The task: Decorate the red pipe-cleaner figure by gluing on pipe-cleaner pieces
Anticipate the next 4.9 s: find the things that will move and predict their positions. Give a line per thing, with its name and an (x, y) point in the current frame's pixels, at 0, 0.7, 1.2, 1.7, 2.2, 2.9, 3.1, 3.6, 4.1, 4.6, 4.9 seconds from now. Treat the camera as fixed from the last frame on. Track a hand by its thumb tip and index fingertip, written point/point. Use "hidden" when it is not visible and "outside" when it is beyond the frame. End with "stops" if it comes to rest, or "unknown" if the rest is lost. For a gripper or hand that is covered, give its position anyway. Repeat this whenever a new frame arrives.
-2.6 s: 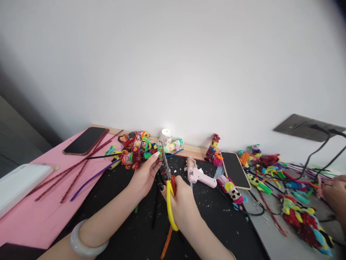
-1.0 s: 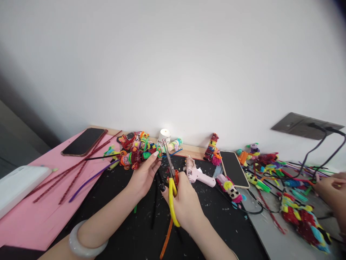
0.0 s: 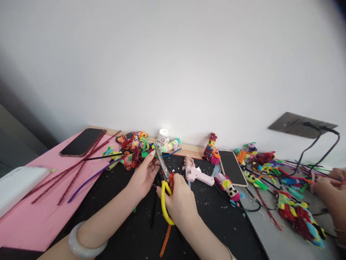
red pipe-cleaner figure: (135, 157) (136, 156) (136, 157) (136, 153) (137, 157) (137, 155) (138, 153) (137, 152) (136, 157) (149, 157) (152, 158)
scissors with yellow and red handles: (167, 181) (167, 179) (169, 179) (175, 175) (168, 180) (169, 178) (175, 175) (181, 173) (159, 196) stops
left hand: (155, 153)/(155, 153) (155, 152)/(155, 153) (155, 152)/(155, 153) (154, 151)/(152, 153) (156, 155)/(157, 155) (156, 153)/(154, 156) (155, 151)/(154, 155) (157, 153)/(155, 154) (157, 159)/(149, 151) (160, 166)/(156, 163) (164, 166)/(161, 167)
right hand: (162, 187)/(170, 187) (166, 186)/(172, 182) (169, 183)/(172, 185) (169, 181)/(176, 180) (168, 187)/(168, 186) (171, 185)/(170, 187) (172, 183)/(174, 181) (178, 179)/(180, 181) (160, 195)/(163, 188) (184, 169)/(189, 180) (195, 166)/(196, 183)

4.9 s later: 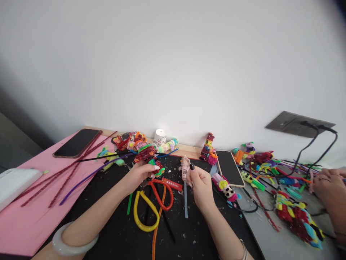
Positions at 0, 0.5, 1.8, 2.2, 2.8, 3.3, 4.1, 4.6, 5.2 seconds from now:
red pipe-cleaner figure: (147, 158) (152, 160) (157, 172) (156, 170) (153, 165) (154, 165) (153, 165) (154, 165) (150, 161)
left hand: (159, 167)/(156, 167) (158, 174)/(162, 168) (167, 195)/(176, 187) (165, 188)/(172, 181) (166, 180)/(171, 176) (167, 181)/(171, 174) (165, 179)/(170, 175) (166, 179)/(171, 172) (162, 170)/(168, 165)
right hand: (190, 166)/(191, 183) (197, 164)/(185, 169) (182, 174)/(177, 169) (186, 169)/(185, 178) (195, 166)/(188, 171) (192, 167)/(184, 167) (197, 167)/(180, 171) (194, 167)/(180, 169) (189, 171)/(187, 165)

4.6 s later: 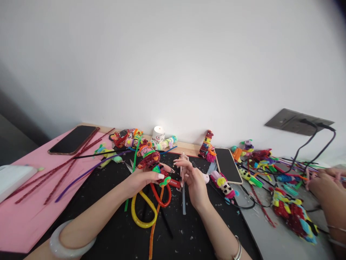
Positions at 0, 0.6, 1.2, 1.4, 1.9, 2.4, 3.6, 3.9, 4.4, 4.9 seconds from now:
red pipe-cleaner figure: (151, 162) (148, 159) (145, 152) (145, 152) (146, 151) (152, 157) (148, 154) (149, 154) (155, 159) (157, 163)
red lighter: (173, 183) (173, 183) (169, 178) (169, 179) (187, 167) (187, 176) hidden hidden (179, 186) (177, 186)
left hand: (164, 176)/(169, 170) (160, 168)/(166, 163) (159, 157)/(160, 157) (158, 156)/(159, 156) (160, 156)/(158, 147) (165, 166)/(163, 160) (154, 153)/(157, 147) (155, 154)/(157, 148) (160, 162)/(162, 159) (162, 165)/(162, 164)
right hand: (192, 165)/(178, 166) (187, 169)/(186, 162) (172, 180)/(169, 177) (172, 181)/(171, 178) (184, 169)/(181, 165) (187, 168)/(180, 177) (176, 174)/(179, 190) (174, 174)/(178, 191) (178, 173)/(175, 191) (175, 177)/(175, 193)

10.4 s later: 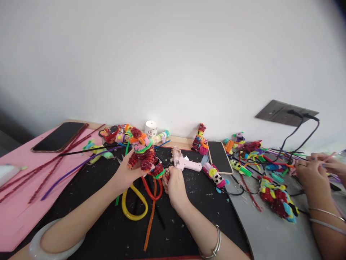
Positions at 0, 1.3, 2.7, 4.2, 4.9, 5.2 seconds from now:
red pipe-cleaner figure: (145, 155) (144, 153) (145, 154) (136, 150) (139, 161) (138, 153)
red lighter: (167, 176) (170, 176) (168, 177) (183, 160) (167, 142) (168, 140)
left hand: (152, 166)/(150, 155) (148, 153)/(146, 151) (150, 156)/(149, 151) (137, 145)/(138, 144) (136, 155)/(148, 156) (136, 147)/(146, 146)
right hand: (169, 168)/(168, 180) (171, 164)/(169, 182) (170, 163)/(168, 184) (170, 157)/(170, 164) (156, 145)/(159, 150) (158, 144)/(158, 148)

